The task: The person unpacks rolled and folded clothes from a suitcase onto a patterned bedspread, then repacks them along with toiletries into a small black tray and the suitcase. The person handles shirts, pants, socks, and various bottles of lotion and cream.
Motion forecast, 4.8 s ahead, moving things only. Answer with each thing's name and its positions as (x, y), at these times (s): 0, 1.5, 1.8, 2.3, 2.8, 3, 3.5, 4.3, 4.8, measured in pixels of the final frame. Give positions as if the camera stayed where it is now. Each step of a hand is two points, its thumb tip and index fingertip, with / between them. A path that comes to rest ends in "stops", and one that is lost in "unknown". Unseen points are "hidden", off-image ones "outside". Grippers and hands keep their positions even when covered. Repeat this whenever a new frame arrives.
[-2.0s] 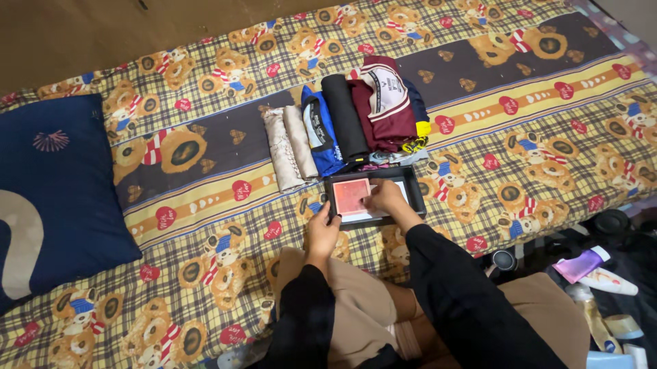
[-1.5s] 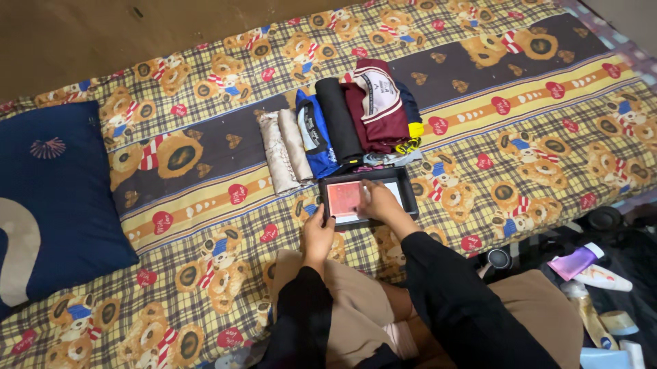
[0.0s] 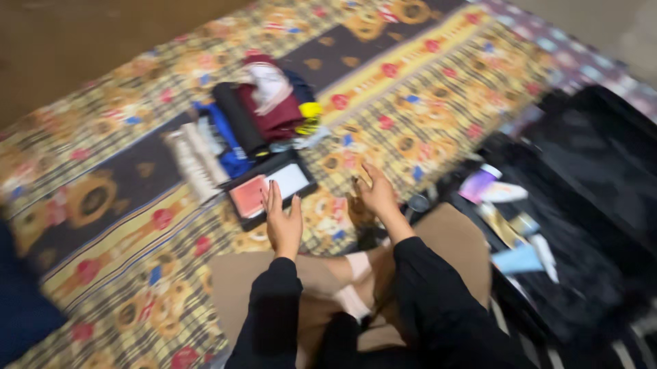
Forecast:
small black tray: (270, 190) (270, 190) (270, 190) (270, 190) (270, 190) (270, 190) (270, 190) (287, 189) (329, 197)
small jar with blue lid: (527, 228) (527, 228) (525, 236) (461, 177) (304, 172) (285, 172) (271, 169) (333, 185) (333, 185)
left hand: (298, 198)/(275, 180) (487, 222)/(489, 206) (487, 218)/(488, 202) (419, 190)/(420, 174) (268, 199)/(264, 184) (267, 201)/(267, 189) (274, 195)/(270, 179) (260, 216)/(247, 200) (301, 220)/(287, 201)
right hand: (359, 181)/(365, 163) (523, 246)/(538, 227) (519, 242)/(534, 226) (453, 189)/(468, 166) (307, 184)/(308, 160) (289, 182)/(291, 163) (281, 180)/(280, 166) (331, 176)/(326, 162) (372, 191)/(369, 175)

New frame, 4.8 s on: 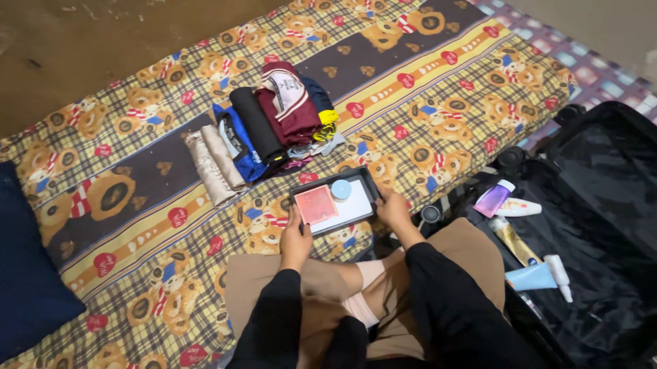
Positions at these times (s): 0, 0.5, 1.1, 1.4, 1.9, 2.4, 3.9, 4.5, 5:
white Nivea roll-on deodorant: (488, 260) (488, 260) (488, 260) (488, 260) (488, 260) (480, 261) (375, 184) (360, 183) (363, 183)
left hand: (307, 224)/(294, 205) (312, 225)/(295, 206) (427, 210)/(422, 185) (490, 225)/(494, 208) (497, 235)/(502, 223) (495, 237)/(499, 223) (344, 201)/(347, 182) (345, 208)/(354, 186) (342, 201)/(336, 186)
right hand: (379, 199)/(376, 183) (379, 196)/(376, 178) (479, 208)/(483, 192) (531, 256)/(533, 245) (496, 273)/(497, 265) (477, 268)/(481, 262) (383, 188)/(382, 184) (367, 194)/(367, 180) (370, 199)/(372, 185)

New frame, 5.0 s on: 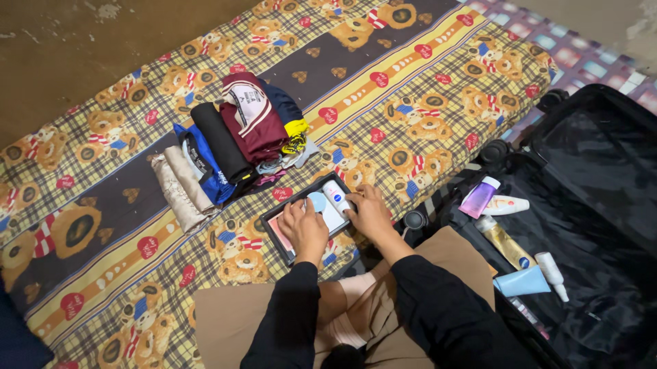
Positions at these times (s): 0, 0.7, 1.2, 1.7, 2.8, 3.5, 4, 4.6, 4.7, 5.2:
small clear pink bottle: (529, 316) (529, 316) (529, 316) (529, 316) (502, 250) (339, 200) (302, 210) stops
left hand: (318, 216)/(310, 201) (336, 217)/(326, 195) (442, 226)/(445, 203) (509, 263)/(519, 252) (475, 225)/(484, 206) (293, 216)/(291, 199) (283, 226)/(285, 207) (293, 231)/(297, 214) (294, 231)/(297, 215) (300, 232)/(295, 215)
right hand: (347, 212)/(347, 196) (357, 205)/(356, 194) (489, 230)/(485, 220) (519, 294)/(513, 288) (506, 237)/(490, 225) (339, 196)/(340, 176) (299, 213)/(308, 195) (312, 227)/(305, 209) (311, 227)/(305, 211) (310, 230)/(310, 214)

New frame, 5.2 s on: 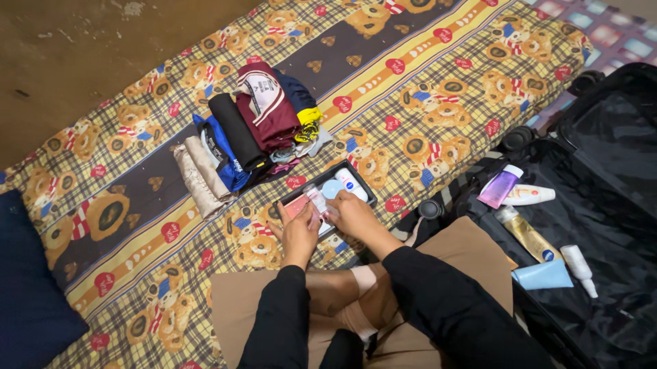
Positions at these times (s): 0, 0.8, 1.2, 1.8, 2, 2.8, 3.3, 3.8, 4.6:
small orange tube: (512, 264) (512, 264) (512, 264) (489, 254) (502, 233) (340, 201) (321, 198) (312, 202) (309, 210)
left hand: (317, 220)/(313, 203) (408, 209)/(410, 186) (489, 226)/(501, 202) (487, 226)/(496, 203) (475, 222)/(485, 198) (299, 217)/(297, 197) (299, 220)/(295, 203) (303, 221)/(307, 203) (351, 209)/(356, 188)
right hand: (327, 218)/(327, 202) (454, 198)/(451, 188) (513, 245)/(510, 235) (480, 260)/(479, 252) (499, 244)/(496, 231) (353, 206)/(347, 196) (332, 203)/(332, 197) (321, 212)/(325, 208) (394, 191)/(391, 184)

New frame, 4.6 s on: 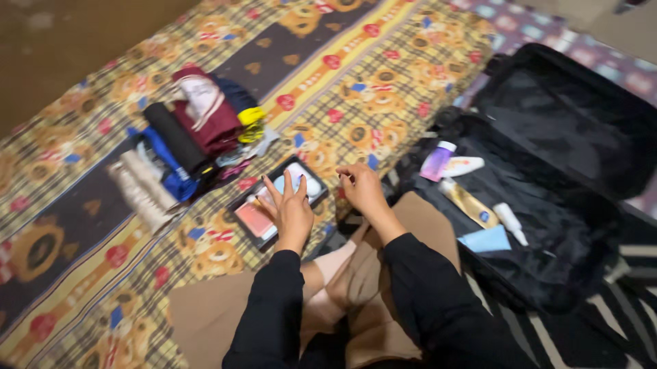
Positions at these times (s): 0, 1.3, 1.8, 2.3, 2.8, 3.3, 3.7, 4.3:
small white spray bottle: (510, 222) (509, 216) (433, 153) (283, 187) (255, 214) stops
left hand: (305, 199)/(307, 178) (452, 199)/(456, 178) (377, 193)/(380, 172) (246, 221)/(240, 200) (246, 228)/(243, 212) (248, 227)/(244, 211) (248, 227)/(244, 213) (294, 197)/(289, 180)
right hand: (343, 176)/(339, 169) (501, 225)/(513, 212) (426, 164)/(439, 149) (287, 196)/(292, 177) (260, 216)/(263, 200) (261, 215)/(258, 206) (265, 212)/(255, 203) (334, 178)/(326, 169)

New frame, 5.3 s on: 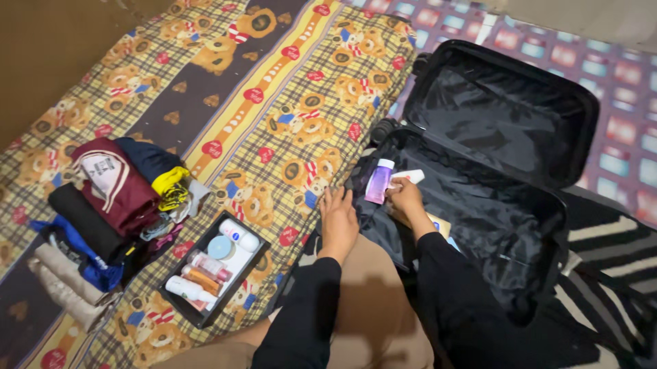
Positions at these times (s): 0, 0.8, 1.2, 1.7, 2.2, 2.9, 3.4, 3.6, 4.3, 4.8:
purple bottle with white cap: (379, 181) (362, 173) (277, 206) (220, 262) (220, 282) (224, 280) (223, 286) stops
light blue tube: (453, 244) (453, 244) (453, 244) (453, 244) (453, 244) (453, 244) (453, 244) (453, 244) (423, 260) (383, 214)
left hand: (351, 210)/(349, 192) (301, 231)/(296, 209) (225, 269)/(216, 250) (193, 299)/(185, 278) (210, 297)/(207, 289) (219, 290)/(216, 283) (302, 245)/(300, 234) (343, 234)/(342, 221) (380, 241)/(382, 231) (336, 243)/(333, 225)
right hand: (387, 191)/(391, 182) (367, 184)/(369, 172) (293, 211)/(287, 198) (242, 244)/(229, 242) (250, 254)/(234, 258) (264, 247)/(246, 245) (335, 220)/(326, 210) (377, 219)/(368, 208) (435, 259)/(438, 238) (400, 202)/(401, 188)

